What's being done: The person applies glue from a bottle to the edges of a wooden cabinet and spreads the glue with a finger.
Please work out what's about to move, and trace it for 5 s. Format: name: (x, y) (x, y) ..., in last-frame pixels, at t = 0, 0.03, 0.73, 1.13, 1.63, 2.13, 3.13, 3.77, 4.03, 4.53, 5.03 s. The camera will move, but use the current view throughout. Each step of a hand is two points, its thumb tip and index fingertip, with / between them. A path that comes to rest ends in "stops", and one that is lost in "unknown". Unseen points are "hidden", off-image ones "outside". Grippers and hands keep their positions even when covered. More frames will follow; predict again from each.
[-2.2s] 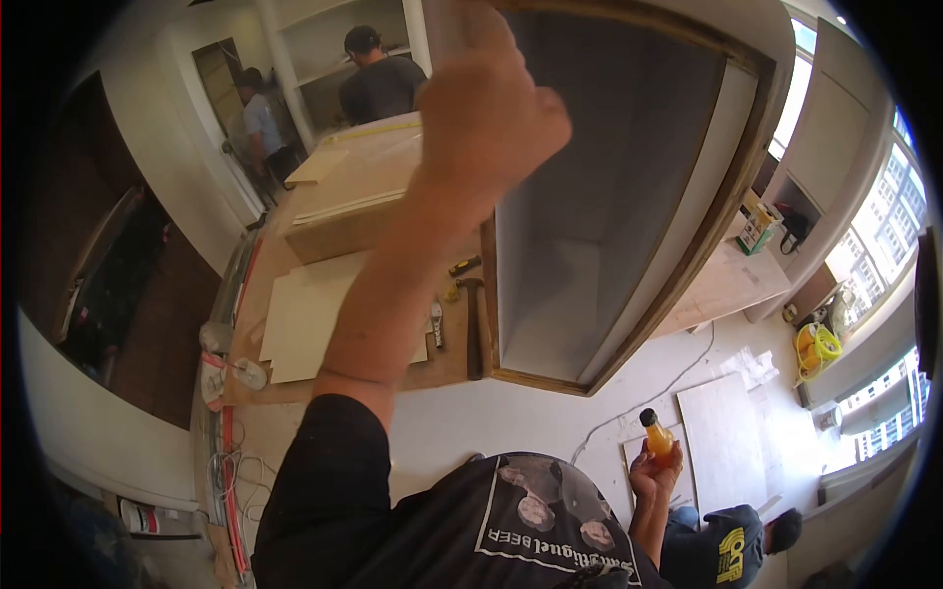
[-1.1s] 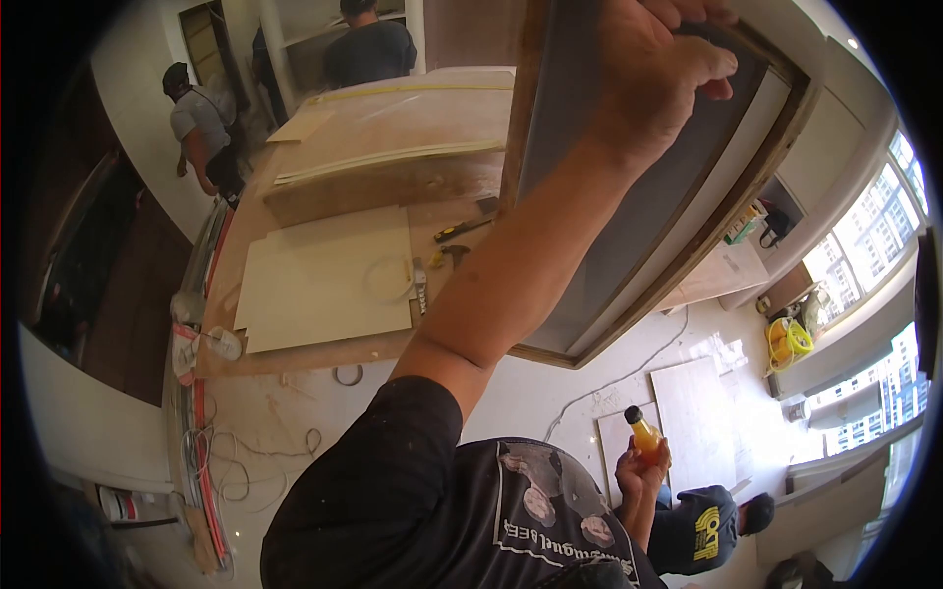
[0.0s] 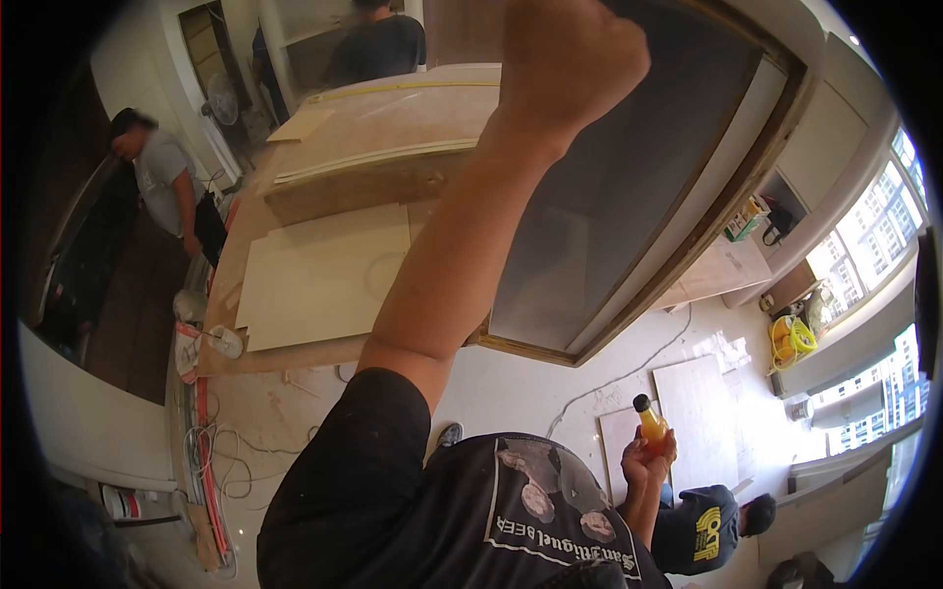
plastic bottle of amber glue with black cap: (654, 428) (654, 429) (652, 428) (651, 430) (653, 442) (652, 434) (722, 431) (718, 421) (716, 422) (712, 427) (708, 419)
left hand: (607, 10)/outside (606, 1)/outside (680, 55)/outside (750, 132)/(765, 54) (654, 71)/outside (841, 128)/(730, 9) (634, 432)/(649, 408) (630, 414)/(651, 403) (631, 411)/(655, 404) (631, 413)/(655, 401) (630, 422)/(651, 388)
right hand: (671, 429)/(659, 423) (671, 429)/(659, 423) (672, 427)/(658, 423) (671, 432)/(658, 428) (671, 444)/(659, 439) (672, 437)/(661, 431) (727, 429)/(731, 421) (722, 418)/(730, 410) (721, 417)/(729, 409) (716, 424)/(718, 417) (715, 419)/(712, 409)

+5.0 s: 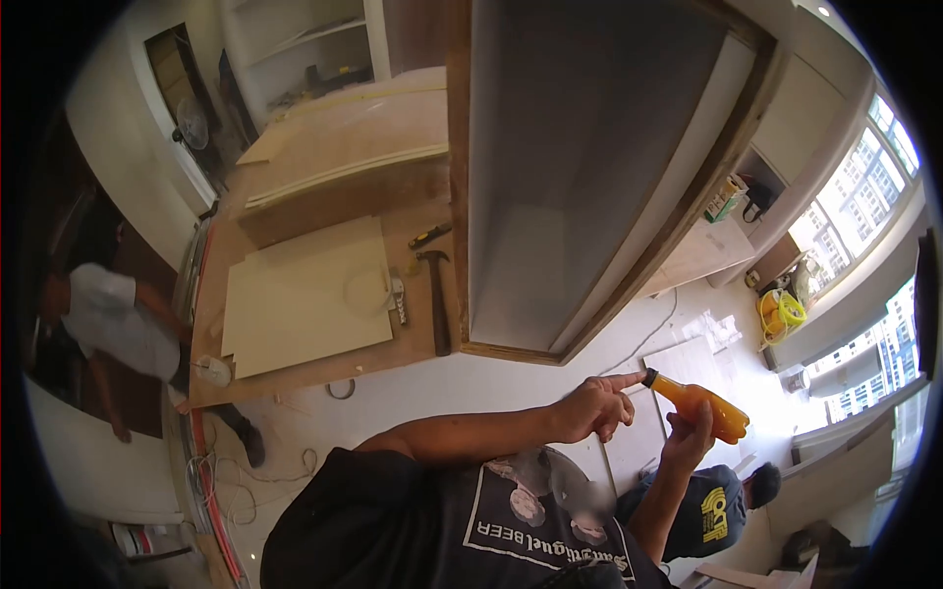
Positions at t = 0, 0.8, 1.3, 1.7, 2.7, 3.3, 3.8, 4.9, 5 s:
plastic bottle of amber glue with black cap: (700, 405) (678, 434) (671, 436) (666, 433) (654, 438) (652, 438) (645, 433) (631, 425) (629, 424)
left hand: (619, 417)/(639, 379) (751, 84)/outside (764, 72)/outside (795, 133)/(710, 37) (693, 249)/(699, 157) (794, 169)/(758, 47) (643, 163)/(718, 83) (408, 60)/outside (406, 93)/(471, 26)
right hand: (707, 404)/(703, 395) (694, 434)/(683, 427) (687, 438)/(676, 431) (683, 435)/(670, 427) (672, 438)/(661, 433) (669, 440)/(658, 435) (663, 434)/(650, 428) (651, 424)/(635, 420) (650, 424)/(634, 420)

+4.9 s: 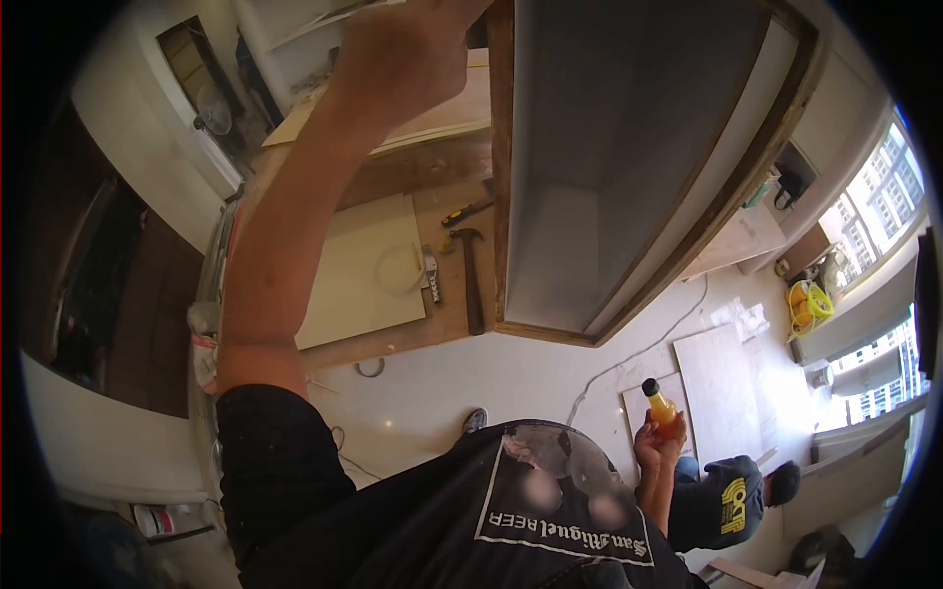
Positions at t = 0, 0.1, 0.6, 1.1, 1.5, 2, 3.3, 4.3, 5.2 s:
plastic bottle of amber glue with black cap: (663, 411) (661, 410) (660, 405) (662, 409) (658, 409) (645, 413) (497, 383) (493, 365) (492, 358)
left hand: (448, 29)/outside (446, 64)/outside (433, 94)/(506, 31) (454, 221)/(502, 207) (457, 290)/(497, 281) (473, 331)/(499, 311) (499, 361)/(505, 361) (501, 367)/(506, 360) (500, 362)/(504, 353)
right hand: (682, 410)/(667, 406) (681, 411)/(666, 406) (680, 404)/(664, 402) (682, 408)/(668, 405) (679, 407)/(665, 404) (665, 411)/(652, 408) (484, 421)/(506, 392) (483, 371)/(487, 388) (481, 360)/(480, 379)

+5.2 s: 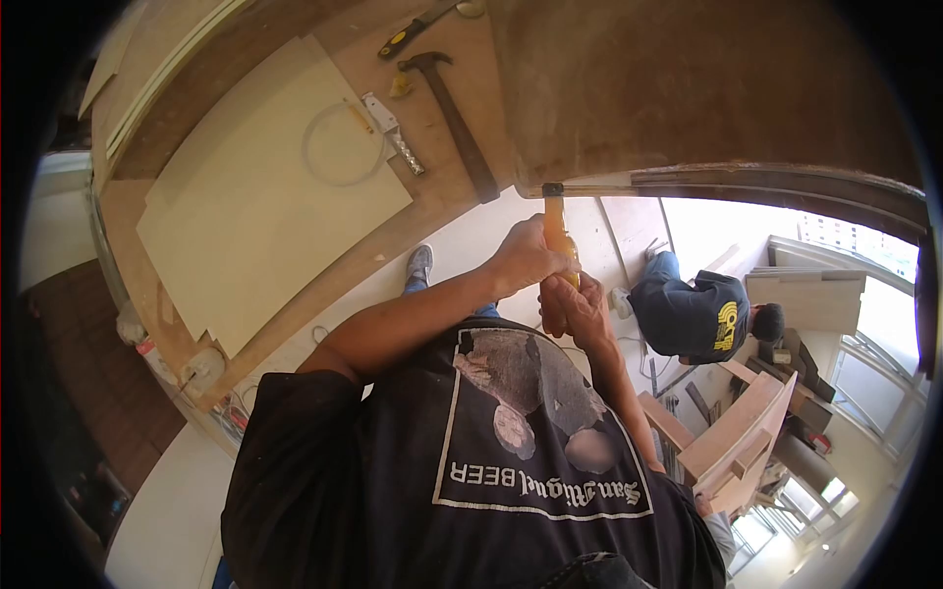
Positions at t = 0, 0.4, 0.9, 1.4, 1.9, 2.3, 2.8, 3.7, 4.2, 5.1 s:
plastic bottle of amber glue with black cap: (558, 259) (551, 258) (589, 270) (570, 264) (587, 277) (593, 273) (560, 258) (593, 278) (595, 281) (568, 265)
left hand: (572, 264)/(565, 244) (564, 256)/(560, 241) (606, 274)/(595, 249) (589, 266)/(577, 245) (609, 281)/(597, 247) (616, 279)/(602, 250) (574, 254)/(561, 235) (618, 279)/(600, 248) (619, 275)/(604, 250) (588, 256)/(570, 239)
right hand: (554, 273)/(548, 289) (547, 272)/(546, 290) (584, 291)/(576, 302) (570, 287)/(565, 302) (585, 300)/(574, 313) (586, 296)/(579, 311) (557, 274)/(551, 292) (587, 296)/(580, 315) (592, 297)/(582, 318) (568, 274)/(558, 292)

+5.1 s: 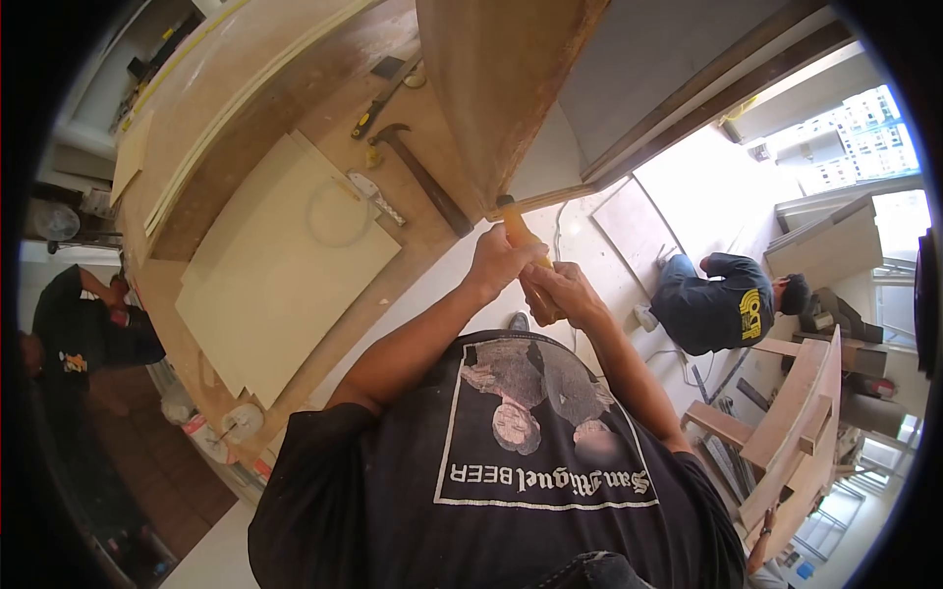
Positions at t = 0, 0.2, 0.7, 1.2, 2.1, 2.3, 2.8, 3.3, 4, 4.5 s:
plastic bottle of amber glue with black cap: (530, 261) (542, 252) (586, 230) (591, 221) (519, 263) (538, 249) (638, 267) (669, 297) (659, 237) (844, 221)
left hand: (543, 247)/(530, 240) (560, 242)/(543, 230) (617, 217)/(587, 193) (626, 212)/(594, 176) (532, 252)/(513, 241) (555, 245)/(531, 231) (668, 270)/(640, 226) (653, 283)/(619, 207) (474, 277)/(459, 262) (474, 273)/(467, 261)
right hand: (529, 266)/(531, 288) (541, 266)/(545, 289) (593, 252)/(582, 275) (596, 246)/(583, 277) (518, 271)/(523, 288) (533, 265)/(536, 281) (640, 271)/(669, 223) (618, 276)/(723, 271) (607, 211)/(684, 168) unknown

